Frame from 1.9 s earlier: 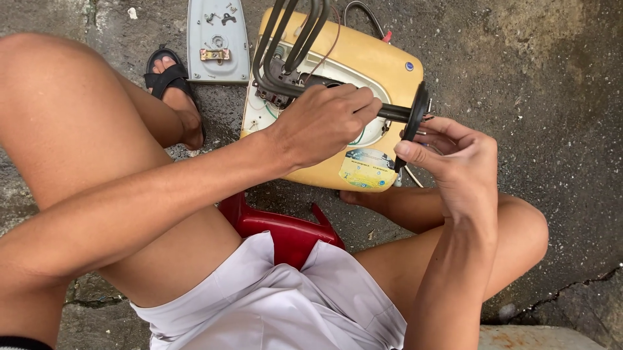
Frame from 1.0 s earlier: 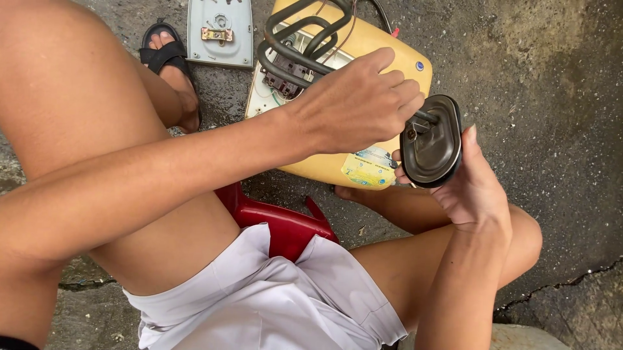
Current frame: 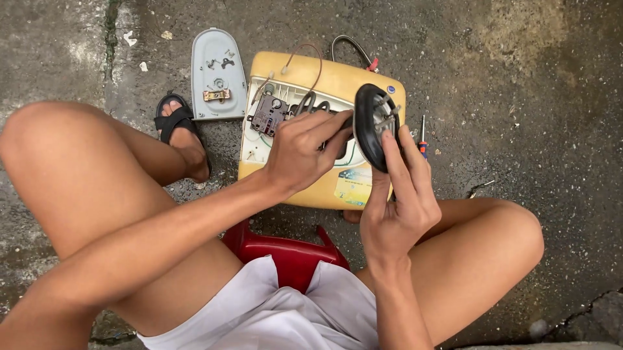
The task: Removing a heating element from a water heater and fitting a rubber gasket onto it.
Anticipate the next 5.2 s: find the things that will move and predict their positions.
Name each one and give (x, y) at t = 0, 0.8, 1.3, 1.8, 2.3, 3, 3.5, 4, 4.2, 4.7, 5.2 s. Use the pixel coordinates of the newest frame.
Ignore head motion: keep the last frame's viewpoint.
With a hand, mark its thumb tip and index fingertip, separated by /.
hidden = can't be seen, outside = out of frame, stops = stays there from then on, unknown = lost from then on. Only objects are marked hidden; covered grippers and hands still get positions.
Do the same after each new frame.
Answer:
looped metal heating element: (341, 124) (343, 146) (340, 143) (312, 153) (298, 153) (295, 144) (315, 153) (366, 176) (379, 165) (369, 171) (330, 177)
black oval rubber gasket: (373, 126) (370, 127) (384, 125) (375, 127) (366, 117) (367, 101) (380, 89) (404, 68) (396, 66) (387, 78) (374, 90)
left hand: (347, 130)/(354, 114) (352, 138)/(352, 139) (372, 137)/(344, 149) (372, 135)/(325, 151) (372, 126)/(322, 144) (366, 110)/(347, 131) (353, 88)/(359, 66) (364, 82)/(360, 61) (364, 74)/(356, 59) (364, 70)/(349, 71) (372, 74)/(364, 76)
right hand: (384, 160)/(387, 138) (375, 144)/(379, 127) (388, 146)/(397, 126) (374, 141)/(383, 136) (386, 127)/(376, 114) (391, 126)/(389, 105) (400, 102)/(402, 88) (429, 74)/(442, 50) (421, 75)/(432, 52) (412, 84)/(420, 65) (392, 88)/(391, 72)

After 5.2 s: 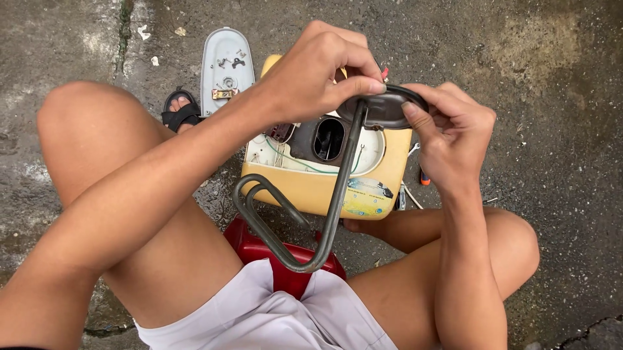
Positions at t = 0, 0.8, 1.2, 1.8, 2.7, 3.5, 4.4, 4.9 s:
looped metal heating element: (336, 185) (350, 191) (363, 186) (377, 184) (462, 136) (483, 129) (409, 111) (338, 80)
black oval rubber gasket: (387, 100) (399, 95) (410, 94) (422, 95) (407, 84) (410, 78) (403, 66) (409, 69)
left hand: (387, 85)/(378, 86) (355, 77)/(363, 72) (342, 83)/(345, 88) (369, 93)/(371, 83) (386, 111)/(392, 59) (388, 94)/(398, 57) (372, 72)/(365, 56) (355, 36)/(350, 35)
right hand: (405, 99)/(406, 83) (421, 91)/(418, 82) (434, 93)/(434, 80) (449, 91)/(450, 76) (431, 96)/(432, 85) (425, 92)/(419, 84) (422, 80)/(422, 76) (430, 83)/(434, 68)

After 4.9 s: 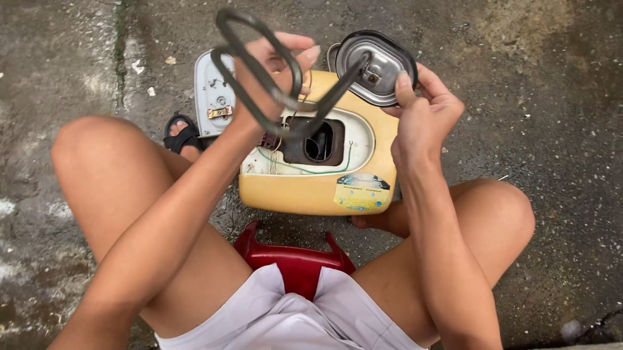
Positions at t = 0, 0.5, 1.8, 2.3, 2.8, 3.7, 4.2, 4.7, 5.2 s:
looped metal heating element: (311, 87) (330, 157) (382, 182) (338, 176) (390, 190) (353, 148) (323, 99) (484, 56) (489, 70)
black oval rubber gasket: (377, 67) (365, 78) (352, 88) (348, 85) (359, 88) (379, 65) (369, 65) (366, 67) (362, 59)
left hand: (313, 46)/(311, 45) (337, 63)/(331, 64) (317, 78)/(308, 73) (308, 76)/(303, 83) (321, 98)/(317, 93) (347, 130)/(340, 134) (349, 115)/(343, 80) (364, 89)/(358, 76) (355, 82)/(346, 76)
right hand: (399, 77)/(400, 62) (390, 80)/(393, 68) (374, 86)/(373, 73) (370, 82)/(370, 67) (380, 74)/(383, 65) (404, 62)/(409, 49) (395, 67)/(395, 59) (380, 85)/(376, 82) (374, 75)/(374, 71)

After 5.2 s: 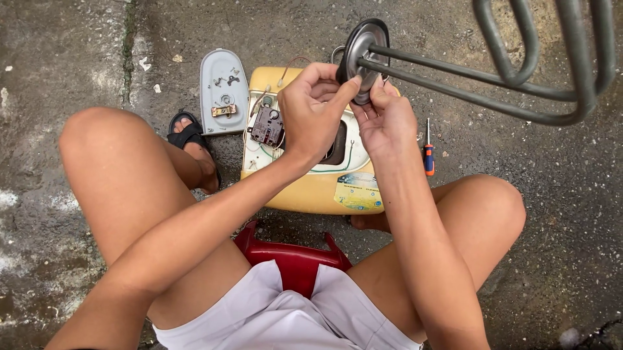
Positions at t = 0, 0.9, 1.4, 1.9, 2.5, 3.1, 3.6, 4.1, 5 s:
looped metal heating element: (487, 73) (394, 220) (437, 217) (457, 188) (485, 161) (490, 148) (488, 139) (475, 119) (483, 105)
black oval rubber gasket: (364, 60) (360, 106) (368, 90) (365, 75) (363, 71) (369, 71) (364, 73) (374, 64) (384, 66)
left hand: (356, 81)/(348, 75) (338, 117)/(335, 113) (344, 106)/(336, 112) (340, 69)/(344, 75) (343, 76)/(342, 74) (348, 84)/(357, 63) (342, 81)/(355, 62) (342, 85)/(342, 66) (359, 106)/(346, 125)
right hand: (375, 77)/(375, 73) (361, 103)/(369, 89) (363, 93)/(372, 94) (364, 69)/(366, 68) (357, 77)/(366, 65) (361, 85)/(375, 69) (357, 83)/(369, 76) (364, 70)/(374, 62) (376, 73)/(394, 63)

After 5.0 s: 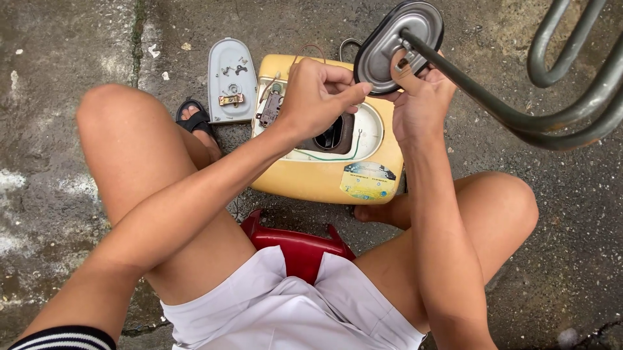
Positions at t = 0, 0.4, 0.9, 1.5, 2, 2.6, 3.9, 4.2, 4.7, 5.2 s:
looped metal heating element: (496, 87) (502, 67) (490, 90) (379, 102) (328, 162) (354, 162) (331, 156) (321, 159) (345, 169) (334, 167)
black oval rubber gasket: (398, 48) (394, 54) (393, 53) (357, 77) (342, 80) (355, 72) (351, 71) (352, 74) (360, 84) (356, 83)
left hand: (372, 87)/(358, 106) (371, 98)/(358, 114) (367, 91)/(352, 105) (342, 43)/(346, 39) (335, 76)/(343, 72) (344, 76)/(349, 72) (343, 65)/(347, 58) (350, 77)/(341, 62) (350, 82)/(341, 84) (344, 75)/(333, 71)
right hand: (390, 55)/(408, 46) (387, 60)/(400, 51) (385, 62)/(400, 46) (357, 81)/(366, 82) (345, 93)/(353, 90) (356, 75)/(358, 71) (359, 78)/(356, 74) (356, 90)/(360, 87) (360, 97)/(365, 95) (355, 98)/(363, 95)

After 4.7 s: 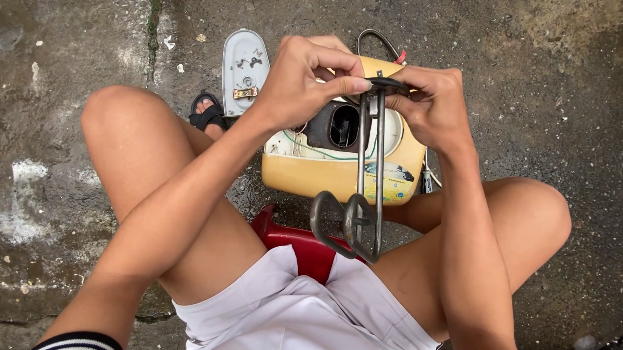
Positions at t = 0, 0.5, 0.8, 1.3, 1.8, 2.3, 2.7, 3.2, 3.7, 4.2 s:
looped metal heating element: (362, 175) (351, 173) (355, 172) (363, 171) (345, 157) (354, 156) (417, 169) (430, 154) (347, 100) (347, 136)
black oval rubber gasket: (382, 86) (377, 84) (382, 85) (388, 83) (387, 83) (391, 80) (394, 85) (397, 73) (408, 60) (396, 106)
left hand: (372, 85)/(362, 86) (366, 76)/(353, 72) (361, 73)/(357, 75) (364, 71)/(354, 77) (365, 74)/(351, 76) (368, 85)/(363, 71) (374, 101)/(371, 77) (374, 83)/(369, 70) (347, 72)/(356, 63) (329, 106)/(312, 82)
right hand: (381, 98)/(387, 96) (375, 99)/(384, 96) (377, 99)/(387, 96) (380, 96)/(397, 98) (384, 91)/(398, 96) (386, 92)/(399, 90) (395, 96)/(404, 97) (396, 78)/(399, 75) (404, 66)/(415, 69) (397, 112)/(406, 110)

